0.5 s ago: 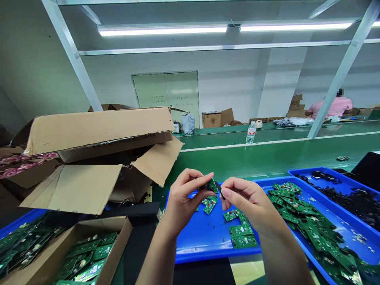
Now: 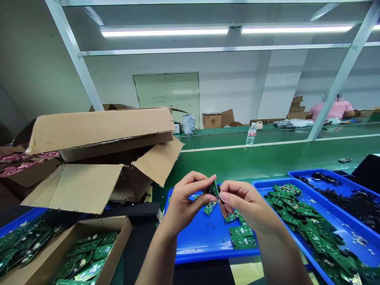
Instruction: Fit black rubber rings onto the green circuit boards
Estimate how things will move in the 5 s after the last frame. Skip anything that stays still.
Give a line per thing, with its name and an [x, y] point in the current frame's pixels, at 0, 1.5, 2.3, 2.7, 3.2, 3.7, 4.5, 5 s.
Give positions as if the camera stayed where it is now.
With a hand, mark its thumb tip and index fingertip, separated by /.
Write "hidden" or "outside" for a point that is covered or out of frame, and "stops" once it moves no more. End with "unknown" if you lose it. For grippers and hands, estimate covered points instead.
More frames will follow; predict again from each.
green circuit board: [214, 190] [219, 197] [281, 163] hidden hidden hidden hidden hidden
short black rubber strip: [219, 196] [225, 161] [299, 140] hidden hidden hidden hidden hidden
left hand: [217, 200]/[219, 177] [222, 183]/[227, 179] [235, 194]/[228, 172] [230, 196]/[226, 176] [224, 198]/[223, 181] [223, 202]/[227, 186] [210, 200]/[213, 180] [173, 280]/[179, 278]
right hand: [216, 198]/[225, 207] [223, 177]/[224, 165] [287, 153]/[291, 142] [320, 194]/[323, 192] [261, 214]/[263, 211] [262, 218]/[265, 215] [265, 223]/[268, 218] unknown

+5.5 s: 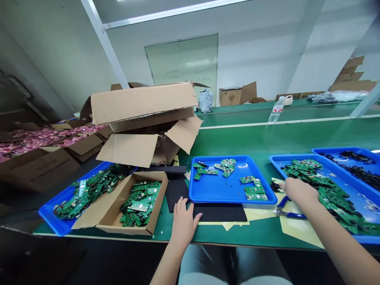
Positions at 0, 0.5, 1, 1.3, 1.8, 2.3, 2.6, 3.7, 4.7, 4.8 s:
green circuit board: hidden hidden hidden hidden hidden hidden hidden hidden [213, 154] [223, 149]
long black rubber strip: hidden hidden hidden hidden hidden hidden hidden [316, 181] [271, 161] [263, 161]
black rubber sheet: [218, 213] [218, 213] [225, 221] [226, 227] [226, 229] [226, 229] [226, 231] [222, 212] [219, 207] [219, 207]
left hand: [197, 213]/[194, 205] [200, 226]/[196, 216] [191, 220]/[194, 218] [191, 220]/[193, 216] [190, 220]/[193, 216] [190, 220]/[194, 211] [190, 220]/[194, 209] [197, 210]/[202, 205] [207, 148]/[208, 151] [214, 143]/[216, 146]
right hand: [276, 181]/[281, 183] [210, 219]/[205, 222] [208, 217]/[204, 219] [208, 217]/[201, 217] [203, 215]/[196, 216] [197, 215]/[198, 216] [203, 212]/[203, 216] [305, 177]/[309, 177] [269, 140]/[268, 135] [259, 144]/[257, 137]

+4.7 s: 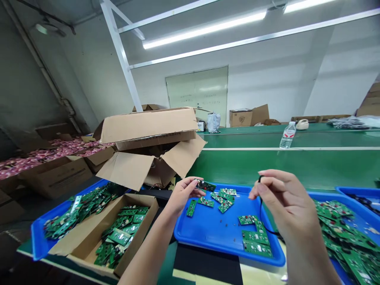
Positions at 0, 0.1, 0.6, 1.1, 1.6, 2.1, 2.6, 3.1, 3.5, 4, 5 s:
green circuit board: [205, 186] [213, 184] [224, 180] [220, 191] [217, 188] [216, 195] [216, 193] [217, 202] [218, 204] [218, 202] [211, 187]
long black rubber strip: [261, 214] [253, 211] [239, 197] [231, 202] [237, 204] [227, 188] [224, 199] [226, 201] [230, 205] [230, 192] [231, 182]
left hand: [198, 179]/[202, 181] [202, 177]/[208, 178] [222, 204]/[225, 191] [225, 199]/[225, 176] [223, 191]/[222, 188] [222, 191]/[219, 186] [221, 195]/[224, 194] [222, 194]/[227, 196] [224, 194]/[229, 196] [223, 189]/[229, 193] [213, 181]/[220, 187]
right hand: [259, 185]/[258, 178] [248, 187]/[248, 177] [238, 182]/[245, 171] [235, 185]/[235, 177] [238, 187]/[233, 177] [235, 192]/[236, 168] [228, 198]/[220, 173] [228, 197]/[218, 173] [229, 197]/[218, 173] [235, 193]/[227, 168] [245, 192]/[234, 184]

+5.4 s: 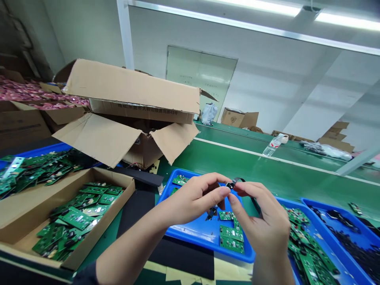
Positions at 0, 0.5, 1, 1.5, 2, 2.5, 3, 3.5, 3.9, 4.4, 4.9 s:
green circuit board: [218, 202] [225, 203] [225, 197] [214, 181] [211, 176] [216, 185] [218, 193] [219, 203] [220, 206] [222, 209] [224, 197]
long black rubber strip: [249, 192] [247, 194] [247, 195] [241, 190] [218, 216] [225, 226] [238, 233] [249, 252] [247, 243] [234, 232] [242, 240]
left hand: [231, 191]/[235, 191] [236, 209]/[233, 189] [242, 214]/[227, 200] [223, 191]/[217, 179] [211, 179]/[215, 172] [220, 186]/[221, 178] [226, 204]/[222, 186] [227, 226]/[224, 203] [235, 225]/[225, 210] [229, 205]/[231, 210] [231, 197]/[230, 188]
right hand: [233, 194]/[234, 191] [233, 194]/[234, 192] [237, 196]/[236, 202] [247, 223]/[238, 203] [266, 210]/[256, 200] [226, 207]/[224, 218] [224, 207]/[237, 222] [219, 211]/[224, 219] [227, 201]/[231, 211] [234, 198]/[240, 184] [240, 193]/[236, 198]

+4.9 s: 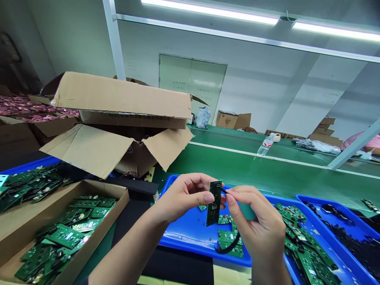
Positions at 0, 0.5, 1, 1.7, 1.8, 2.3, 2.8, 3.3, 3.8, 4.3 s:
green circuit board: [214, 203] [214, 220] [211, 191] [221, 203] [219, 198] [218, 194] [199, 172] [213, 189] stops
long black rubber strip: [233, 245] [238, 235] [224, 164] [239, 180] [238, 175] [249, 175] [210, 211] [225, 224] [231, 242] [232, 243]
left hand: [219, 202]/[221, 192] [223, 217]/[218, 221] [222, 201]/[220, 183] [226, 211]/[230, 197] [223, 207]/[227, 193] [224, 205]/[222, 188] [206, 181]/[203, 168] [213, 192]/[212, 184] [213, 190]/[215, 186] [214, 193]/[215, 187]
right hand: [230, 196]/[226, 202] [235, 195]/[229, 196] [237, 198]/[251, 174] [231, 204]/[240, 170] [231, 205]/[245, 169] [237, 204]/[268, 176] [293, 234]/[324, 208] [222, 203]/[218, 197] [223, 202]/[223, 210] [223, 203]/[225, 212]

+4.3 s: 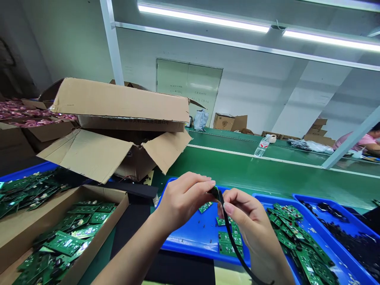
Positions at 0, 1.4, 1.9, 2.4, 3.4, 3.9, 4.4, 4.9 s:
green circuit board: [215, 192] hidden [220, 196] [216, 198] [221, 197] [282, 198] hidden hidden
long black rubber strip: [232, 241] [230, 218] [221, 164] [220, 167] [224, 163] [321, 157] [341, 229] [269, 199]
right hand: [223, 203]/[224, 212] [226, 188]/[227, 185] [221, 187]/[230, 164] [221, 191]/[234, 169] [227, 190]/[241, 167] [317, 191]/[373, 176] [334, 239]/[366, 236] [264, 224]/[281, 205]

